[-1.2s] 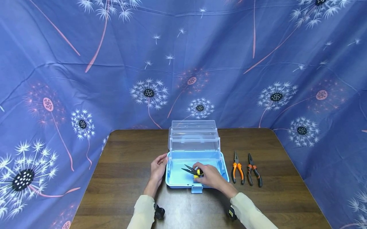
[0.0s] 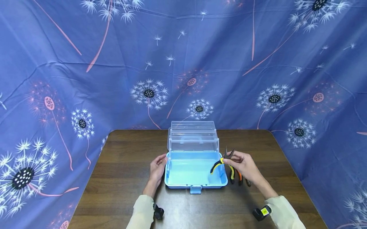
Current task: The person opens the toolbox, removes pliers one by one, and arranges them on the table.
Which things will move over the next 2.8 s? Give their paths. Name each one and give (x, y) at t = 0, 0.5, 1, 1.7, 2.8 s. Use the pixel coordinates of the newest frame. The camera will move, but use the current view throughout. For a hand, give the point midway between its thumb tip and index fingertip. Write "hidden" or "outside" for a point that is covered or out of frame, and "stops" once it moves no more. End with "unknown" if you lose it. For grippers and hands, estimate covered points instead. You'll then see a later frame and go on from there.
yellow and black needle-nose pliers: (224, 163) (244, 161) (258, 161) (273, 168) (263, 171)
right hand: (230, 161) (250, 158) (263, 157) (276, 164) (271, 166)

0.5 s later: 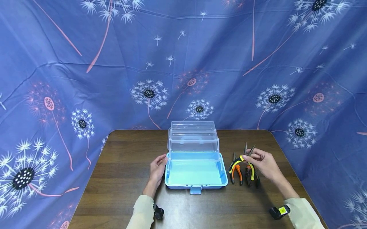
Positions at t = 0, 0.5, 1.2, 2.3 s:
yellow and black needle-nose pliers: (244, 161) (258, 162) (273, 168) (263, 171)
right hand: (250, 158) (263, 158) (276, 164) (271, 166)

